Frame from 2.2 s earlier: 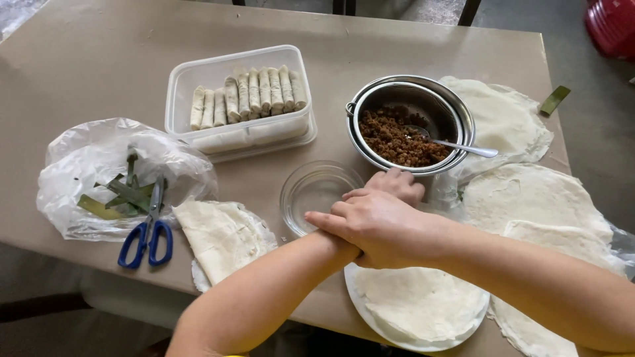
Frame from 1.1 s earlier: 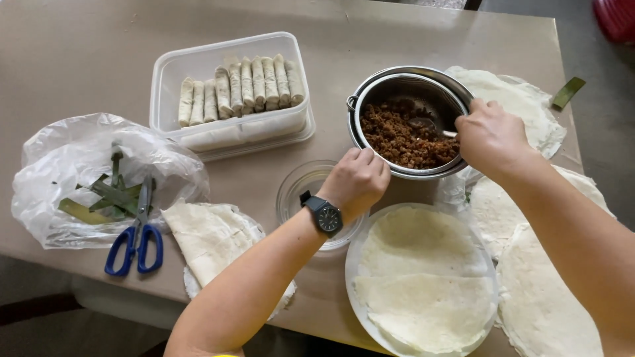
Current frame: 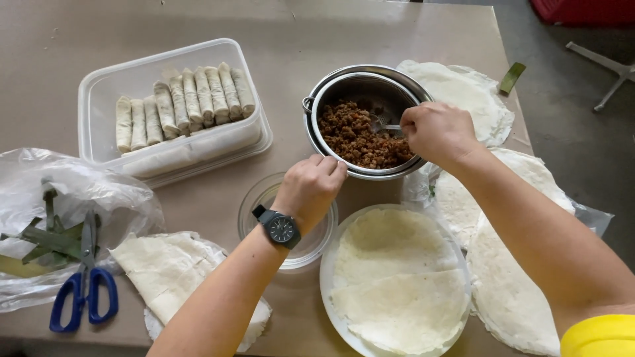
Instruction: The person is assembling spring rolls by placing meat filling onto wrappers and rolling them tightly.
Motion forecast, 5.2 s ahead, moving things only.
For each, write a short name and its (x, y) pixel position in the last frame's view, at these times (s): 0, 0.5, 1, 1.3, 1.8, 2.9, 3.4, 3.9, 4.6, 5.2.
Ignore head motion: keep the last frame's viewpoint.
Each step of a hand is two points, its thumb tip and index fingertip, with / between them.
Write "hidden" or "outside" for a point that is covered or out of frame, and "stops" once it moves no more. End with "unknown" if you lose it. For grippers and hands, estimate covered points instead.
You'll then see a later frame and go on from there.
metal spoon: (393, 127) (399, 124) (429, 136) (452, 241) (453, 303) hidden (416, 116) (460, 231) (470, 290) (435, 125)
portion of ground meat filling: hidden (364, 115) (389, 124) (410, 237) (424, 298) (410, 316) stops
left hand: (337, 171)/(341, 170) (339, 175)/(337, 167) (328, 191)/(328, 185) (370, 258)/(373, 238) (415, 316)/(430, 308) (405, 325)/(409, 307) (396, 312)/(397, 297) (371, 292)/(378, 282) (433, 314)/(441, 303) (396, 312)/(407, 286)
right hand: (407, 127)/(407, 127) (415, 127)/(413, 123) (449, 148)/(445, 139) (487, 246)/(477, 239) (494, 302)/(485, 314) (431, 110)/(428, 112) (436, 117)/(427, 123) (498, 237)/(486, 230) (525, 296)/(500, 297) (477, 139)/(466, 140)

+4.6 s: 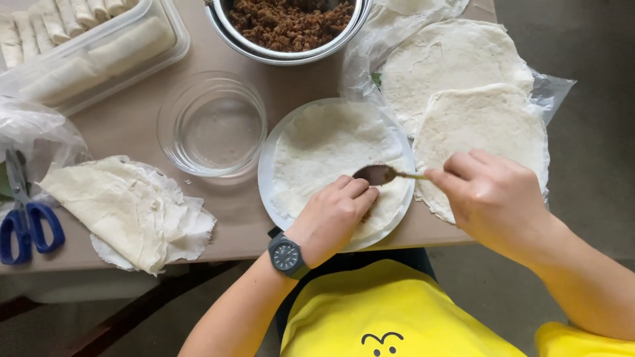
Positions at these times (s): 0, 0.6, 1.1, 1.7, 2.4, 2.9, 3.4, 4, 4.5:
metal spoon: (403, 175) outside hidden hidden hidden hidden hidden hidden hidden
left hand: (367, 204)/(375, 192) (327, 205)/(341, 180) (355, 226)/(347, 189) (351, 222)/(345, 199) (356, 224)/(348, 202) (346, 212)/(344, 209) (344, 217)/(342, 207) (344, 215)/(343, 207) (333, 212)/(334, 207)
right hand: (454, 171)/(430, 176) outside unknown

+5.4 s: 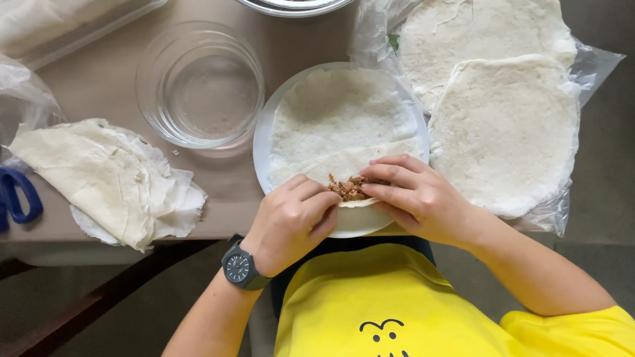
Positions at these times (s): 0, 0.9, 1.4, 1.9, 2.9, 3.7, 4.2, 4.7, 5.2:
left hand: (338, 203)/(340, 199) (346, 189)/(346, 186) (349, 186)/(347, 185) (337, 177)/(342, 163) (349, 183)/(341, 190) (350, 179)/(342, 181) (346, 176)/(342, 181) (343, 173)/(341, 176) (322, 186)/(316, 178)
right hand: (372, 203)/(361, 187) (373, 179)/(365, 177) (360, 193)/(357, 192) (361, 188)/(357, 181) (362, 187)/(357, 178) (359, 180)/(357, 175) (359, 183)/(356, 171) (358, 173)/(356, 169) (356, 169)/(352, 165)

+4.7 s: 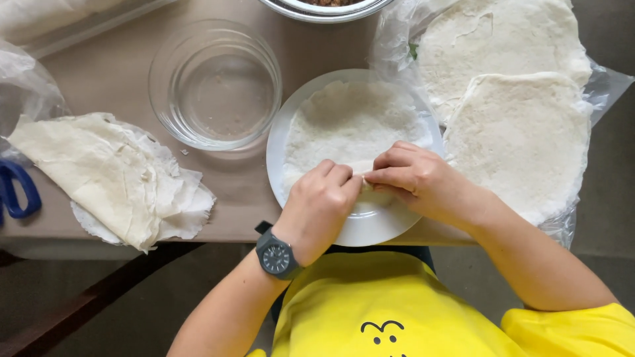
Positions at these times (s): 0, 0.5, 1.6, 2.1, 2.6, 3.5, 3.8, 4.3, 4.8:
spring roll wrapper: (356, 144) (352, 142) (356, 145) (362, 145) (365, 141) (371, 141) (371, 140) (363, 138) (356, 144)
left hand: (357, 183)/(354, 185) (333, 195)/(328, 186) (308, 193)/(305, 197) (321, 213)/(285, 166) (347, 213)/(352, 176) (389, 213)/(407, 170) (393, 209)/(406, 173) (396, 209)/(404, 177) (348, 180)/(344, 167)
right hand: (372, 184)/(370, 180) (370, 179)/(366, 175) (348, 198)/(330, 192) (348, 186)/(333, 187) (384, 176)/(382, 147) (405, 162)/(408, 163) (424, 168)/(432, 149) (408, 168)/(413, 155) (398, 184)/(378, 172)

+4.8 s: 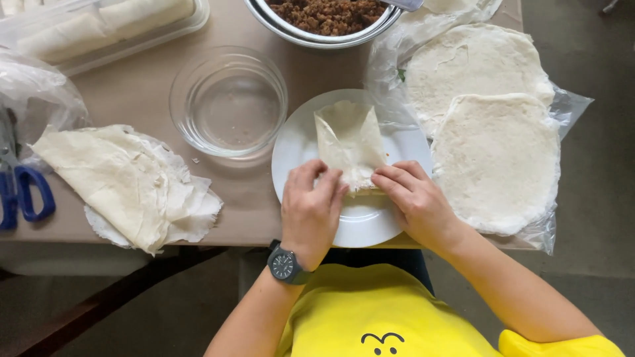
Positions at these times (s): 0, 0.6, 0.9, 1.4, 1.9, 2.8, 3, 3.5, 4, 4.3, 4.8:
spring roll wrapper: (351, 152) (355, 151) (354, 151) (353, 148) (352, 146) (352, 142) (352, 140) (349, 143) (342, 163) stops
left hand: (344, 185)/(341, 173) (342, 184)/(348, 174) (343, 185)/(345, 181) (346, 178)/(344, 180) (343, 161)/(331, 165) (327, 162)/(330, 160) (326, 153)/(324, 159) (339, 161)/(346, 153) (309, 167)/(287, 123) (276, 134)/(251, 125) (311, 116)/(337, 128)
right hand: (391, 188)/(372, 177) (383, 189)/(371, 176) (384, 186)/(374, 175) (382, 178)/(375, 174) (380, 159)/(375, 158) (384, 159)/(377, 158) (385, 148)/(373, 149) (362, 185)/(356, 155) (353, 222)/(354, 169) stops

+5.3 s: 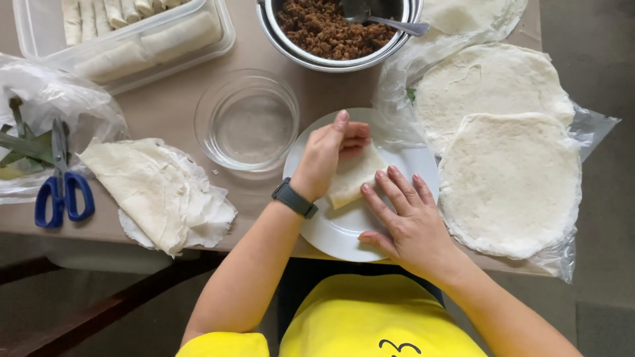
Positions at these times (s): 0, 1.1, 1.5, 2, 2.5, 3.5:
spring roll wrapper: (357, 178) (353, 176) (353, 172) (353, 166) (348, 156) outside
left hand: (348, 114)/(373, 133) (344, 183)/(342, 179) (347, 195)/(338, 188) (342, 182)/(344, 177) (333, 154)/(330, 152) outside/(90, 1)
right hand: (358, 237)/(361, 188) (370, 221)/(363, 187) (374, 177)/(372, 174) (367, 173)/(363, 165) (359, 153)/(355, 138) (417, 114)/(415, 108)

